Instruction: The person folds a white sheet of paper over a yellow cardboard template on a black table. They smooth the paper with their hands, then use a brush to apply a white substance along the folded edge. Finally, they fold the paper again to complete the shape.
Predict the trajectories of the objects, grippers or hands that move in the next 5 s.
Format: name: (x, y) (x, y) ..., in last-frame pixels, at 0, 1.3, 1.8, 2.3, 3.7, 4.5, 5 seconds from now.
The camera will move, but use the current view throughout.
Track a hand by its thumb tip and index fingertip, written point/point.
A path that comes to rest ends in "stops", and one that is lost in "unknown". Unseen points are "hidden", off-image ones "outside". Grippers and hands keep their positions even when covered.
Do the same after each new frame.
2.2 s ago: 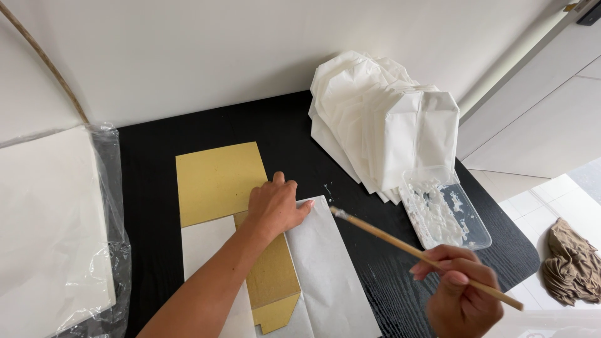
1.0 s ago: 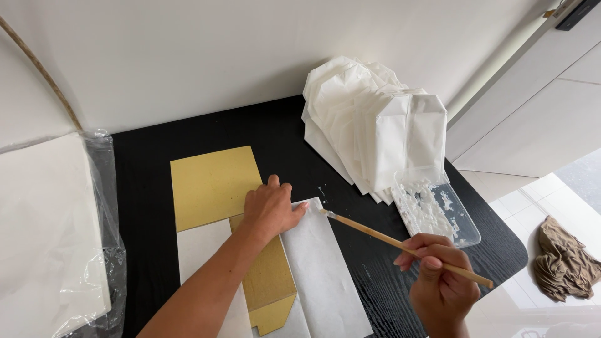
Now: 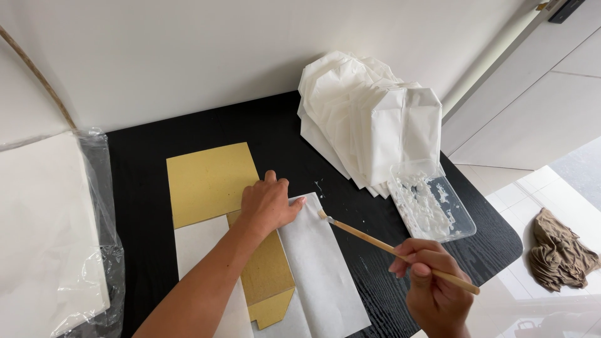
long wooden glue brush: (399, 253) (424, 284) outside outside (528, 256) (542, 260) (554, 263)
left hand: (305, 199)/(282, 196) (304, 198)/(281, 195) (304, 195)/(281, 193) (303, 195)/(279, 196) (297, 198)/(274, 206) stops
right hand: (419, 263)/(408, 261) (448, 297)/(436, 293) outside outside (585, 266)/(576, 265) outside/(595, 272) (600, 273)/(595, 275)

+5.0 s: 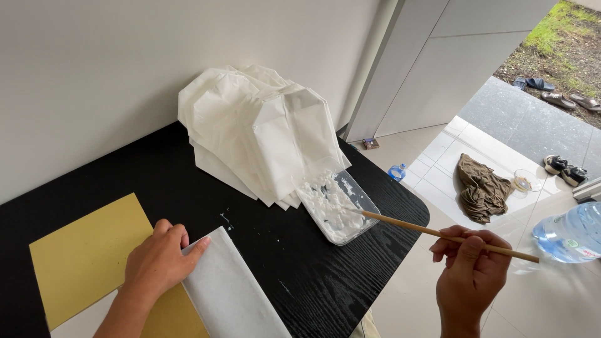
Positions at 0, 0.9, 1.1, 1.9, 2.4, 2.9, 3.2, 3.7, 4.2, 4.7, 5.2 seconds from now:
long wooden glue brush: (441, 235) (416, 258) (375, 298) outside outside outside outside outside outside outside (450, 302)
right hand: (476, 234)/(473, 237) (473, 257)/(467, 255) (417, 300)/(409, 294) outside/(418, 329) outside outside outside outside outside outside (549, 335)/(526, 321)

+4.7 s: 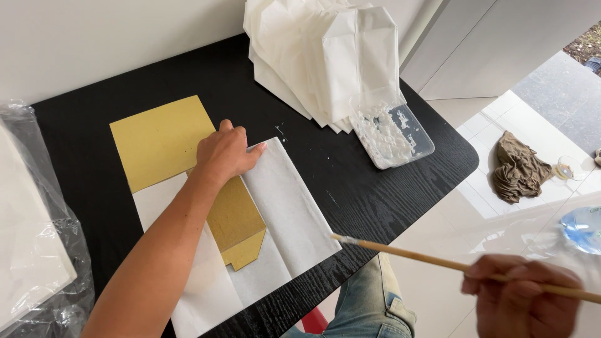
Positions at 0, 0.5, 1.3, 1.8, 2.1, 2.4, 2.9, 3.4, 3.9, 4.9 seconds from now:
long wooden glue brush: (470, 269) (499, 224) (478, 160) (472, 174) (408, 187) (402, 192) (402, 201) (398, 198) (396, 198) (404, 210)
right hand: (525, 281)/(510, 272) outside/(577, 244) (510, 172)/(508, 170) (520, 188)/(526, 181) (447, 187)/(448, 184) (440, 192)/(438, 186) (436, 204)/(434, 201) (430, 200)/(429, 198) (426, 198)/(424, 199) (432, 210)/(429, 212)

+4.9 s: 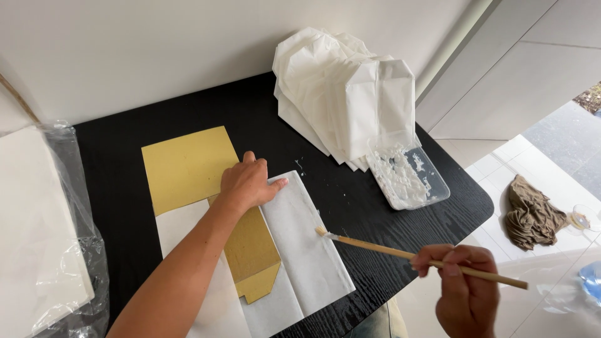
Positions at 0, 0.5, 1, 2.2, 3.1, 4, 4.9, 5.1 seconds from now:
long wooden glue brush: (422, 258) (459, 302) (480, 313) (481, 291) (391, 221) (364, 191) (475, 222) (451, 213)
left hand: (286, 180)/(261, 182) (285, 178)/(261, 181) (286, 177)/(262, 180) (286, 177)/(261, 180) (286, 177)/(261, 177) (286, 177)/(261, 177) (271, 176)/(261, 182) (265, 173)/(261, 182)
right hand: (450, 261)/(447, 263) (489, 302)/(488, 301) (511, 317)/(521, 314) (553, 325)/(563, 305) (418, 226)/(416, 226) (387, 194)/(383, 194) (498, 238)/(488, 230) (469, 232)/(461, 222)

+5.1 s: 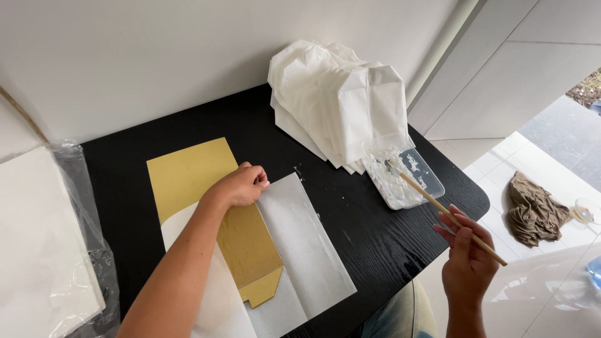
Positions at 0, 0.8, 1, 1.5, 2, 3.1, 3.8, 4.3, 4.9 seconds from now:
long wooden glue brush: (445, 211) (426, 213) stops
white paper sheet being folded: (275, 257) (275, 257) (275, 257) (271, 254) (268, 257) (273, 246) (239, 264) (241, 261) (249, 258)
left hand: (264, 182)/(261, 190) (239, 181)/(232, 199) (207, 255)/(195, 266) (221, 290)/(189, 247) (221, 294)/(188, 247) (231, 289)/(191, 234) (237, 288)/(194, 231) stops
right hand: (464, 228)/(455, 219) (363, 327)/(352, 327) (363, 323)/(346, 319) (349, 310)/(350, 287) (393, 262)/(357, 260) (345, 186)/(295, 199) (282, 192)/(249, 185) (232, 226)/(228, 200) (208, 202)/(220, 198)

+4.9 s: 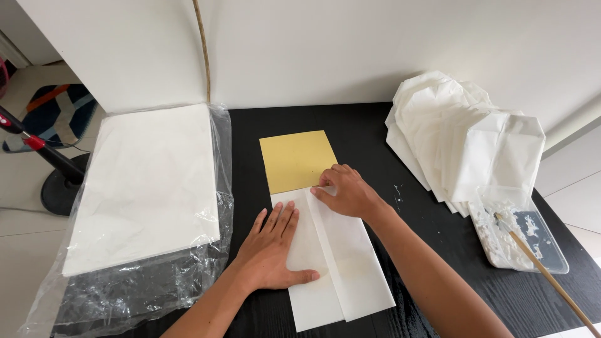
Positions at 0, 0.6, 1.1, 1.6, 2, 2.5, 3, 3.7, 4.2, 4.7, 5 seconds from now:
white paper sheet being folded: (329, 253) (335, 252) (324, 254) (330, 251) (331, 251) (331, 254) (331, 256) (324, 257) (317, 273) stops
yellow cardboard template: (304, 177) (304, 177) (304, 177) (304, 177) (304, 177) (304, 177) (304, 177) (307, 181) (309, 189) stops
left hand: (321, 274)/(297, 210) (320, 276)/(297, 210) (320, 296)/(295, 211) (320, 286)/(303, 217) (320, 286)/(303, 217) (329, 290)/(327, 226) (329, 287)/(325, 233) (315, 249)/(311, 216) (320, 247)/(313, 215) (311, 234)/(313, 210) (324, 264)/(312, 211)
right hand: (314, 190)/(323, 190) (335, 178)/(338, 182) (346, 171)/(348, 175) (325, 185)/(325, 186) (324, 189)/(320, 191) (320, 189)/(319, 189) (322, 198)/(318, 189) (321, 290)/(317, 244) outside/(319, 323) outside (369, 241)/(355, 218)

